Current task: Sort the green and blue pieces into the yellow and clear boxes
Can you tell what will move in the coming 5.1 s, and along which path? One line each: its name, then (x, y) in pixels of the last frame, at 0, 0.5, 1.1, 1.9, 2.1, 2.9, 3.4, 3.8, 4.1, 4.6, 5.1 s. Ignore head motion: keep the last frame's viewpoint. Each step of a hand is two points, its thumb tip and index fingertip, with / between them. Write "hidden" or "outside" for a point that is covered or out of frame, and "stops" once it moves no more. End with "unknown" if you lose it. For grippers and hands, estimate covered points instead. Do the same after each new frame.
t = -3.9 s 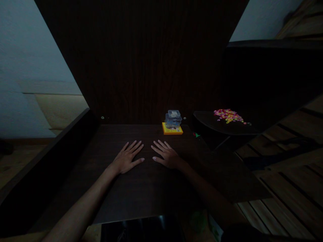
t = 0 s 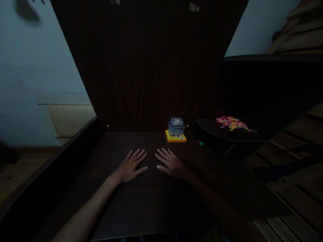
small clear plastic box with white label: (177, 122) (177, 122) (177, 122) (177, 122) (177, 122) (177, 122) (177, 121) (177, 122) (176, 121) (147, 159) (144, 162)

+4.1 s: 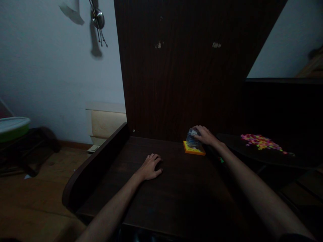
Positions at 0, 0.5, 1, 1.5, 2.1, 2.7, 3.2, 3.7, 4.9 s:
small clear plastic box with white label: (195, 132) (166, 165) (162, 167) (160, 163) (162, 156) (145, 142) (141, 139) (142, 141) (143, 142)
small yellow pieces: hidden hidden hidden hidden (161, 160) (145, 147) hidden hidden hidden
left hand: (162, 170)/(163, 163) (165, 173)/(165, 156) (163, 173)/(165, 159) (161, 169)/(162, 157) (161, 163)/(156, 146) (142, 151)/(143, 140) (135, 150)/(141, 140) (134, 150)/(141, 141) (135, 151)/(142, 142)
right hand: (194, 135)/(191, 130) (167, 171)/(162, 162) (167, 173)/(161, 165) (164, 171)/(159, 163) (162, 151)/(160, 147) (149, 139)/(146, 139) (139, 145)/(138, 144) stops

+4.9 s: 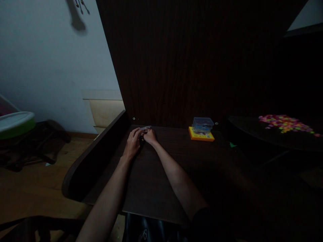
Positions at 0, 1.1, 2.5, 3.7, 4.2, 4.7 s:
small clear plastic box with white label: (144, 130) (127, 133) (123, 136) stops
larger clear hinged plastic box: (203, 122) (203, 122) (202, 123) (198, 122) (162, 144) (155, 147)
left hand: (137, 140)/(143, 130) (132, 138)/(125, 136) (150, 140)/(150, 134) (145, 144)/(149, 134) (149, 149)/(149, 133) (157, 155)/(156, 142)
right hand: (141, 135)/(139, 133) (140, 135)/(138, 137) (207, 125)/(201, 122) (198, 127)/(196, 118) (164, 150)/(160, 141) (159, 154)/(155, 145)

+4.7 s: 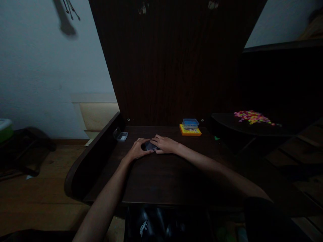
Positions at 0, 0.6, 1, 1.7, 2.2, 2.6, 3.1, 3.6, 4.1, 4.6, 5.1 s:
larger clear hinged plastic box: (150, 145) (149, 144) (150, 143) (151, 137) (143, 132) (132, 127) (133, 128) (136, 128) (138, 129) stops
left hand: (153, 151)/(151, 141) (152, 151)/(151, 140) (152, 150)/(150, 139) (150, 145)/(144, 129) (143, 141)/(138, 127) (136, 136)/(126, 124) (132, 138)/(128, 125) (133, 140)/(134, 127) (134, 140)/(136, 128) stops
right hand: (155, 151)/(150, 143) (154, 150)/(150, 143) (153, 151)/(151, 143) (154, 129)/(151, 129) (140, 118)/(142, 122) (142, 118)/(141, 124) (137, 131)/(137, 132) (137, 130)/(138, 134) (138, 132)/(138, 135) (139, 133)/(138, 134) (140, 134)/(138, 135)

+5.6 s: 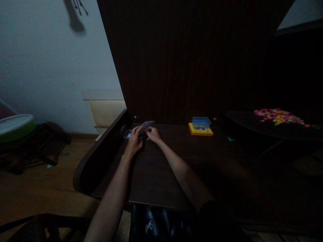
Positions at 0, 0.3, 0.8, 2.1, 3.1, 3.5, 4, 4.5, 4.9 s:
larger clear hinged plastic box: (146, 127) (145, 126) (145, 126) (147, 127) (147, 127) (148, 128) (147, 127) (132, 124) (135, 123)
left hand: (141, 138)/(144, 126) (140, 137)/(143, 126) (140, 138)/(143, 126) (141, 138)/(145, 127) (140, 139)/(147, 127) (141, 139)/(148, 128) (141, 138)/(144, 126) (138, 131)/(127, 124) (140, 129)/(132, 124)
right hand: (146, 132)/(145, 132) (141, 137)/(144, 132) (142, 134)/(144, 131) (143, 135)/(145, 132) (145, 133)/(145, 131) (146, 133)/(145, 131) (147, 131)/(145, 130) (144, 134)/(141, 128) (141, 135)/(138, 132)

